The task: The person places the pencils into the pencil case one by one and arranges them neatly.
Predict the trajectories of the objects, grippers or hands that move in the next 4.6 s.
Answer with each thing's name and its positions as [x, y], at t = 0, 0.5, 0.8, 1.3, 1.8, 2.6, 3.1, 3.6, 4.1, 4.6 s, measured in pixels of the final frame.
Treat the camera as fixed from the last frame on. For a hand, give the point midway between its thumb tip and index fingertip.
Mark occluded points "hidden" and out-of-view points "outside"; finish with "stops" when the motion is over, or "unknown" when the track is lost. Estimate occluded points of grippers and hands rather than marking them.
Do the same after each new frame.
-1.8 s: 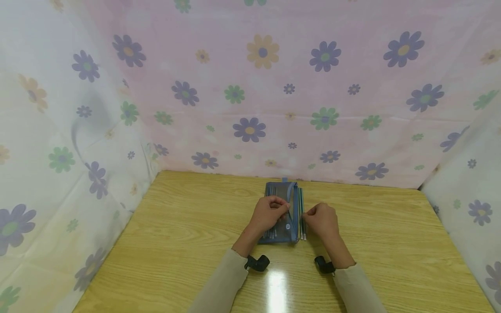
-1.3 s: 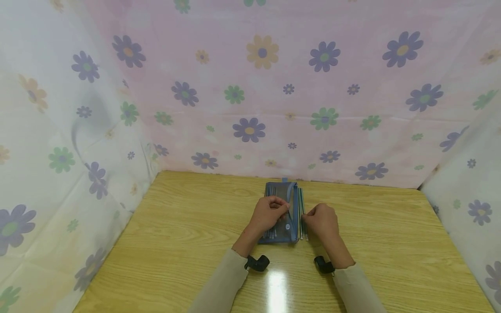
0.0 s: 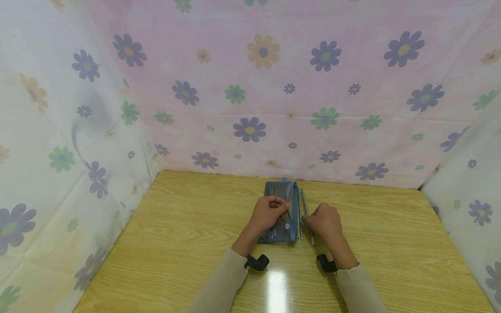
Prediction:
teal pencil: [308, 216] [306, 214] [306, 214] [299, 213] [297, 212] [295, 212] hidden hidden hidden hidden
right hand: [302, 223] [300, 222] [299, 221] [294, 217] [293, 212] [292, 212] [295, 212] [296, 217] [297, 220] [300, 225]

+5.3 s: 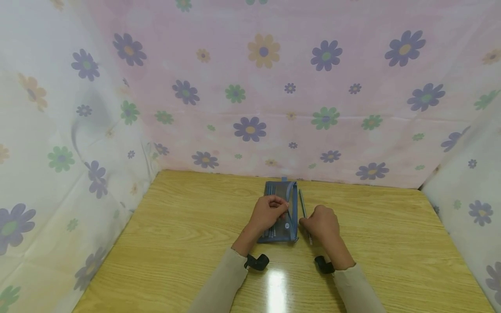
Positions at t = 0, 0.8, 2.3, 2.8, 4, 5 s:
teal pencil: [305, 217] [305, 214] [293, 212] hidden hidden hidden
left hand: [283, 206] [284, 206] [284, 205] [284, 205] [291, 210] [294, 215]
right hand: [301, 225] [301, 223] [290, 215] [292, 213] [306, 210] [306, 211]

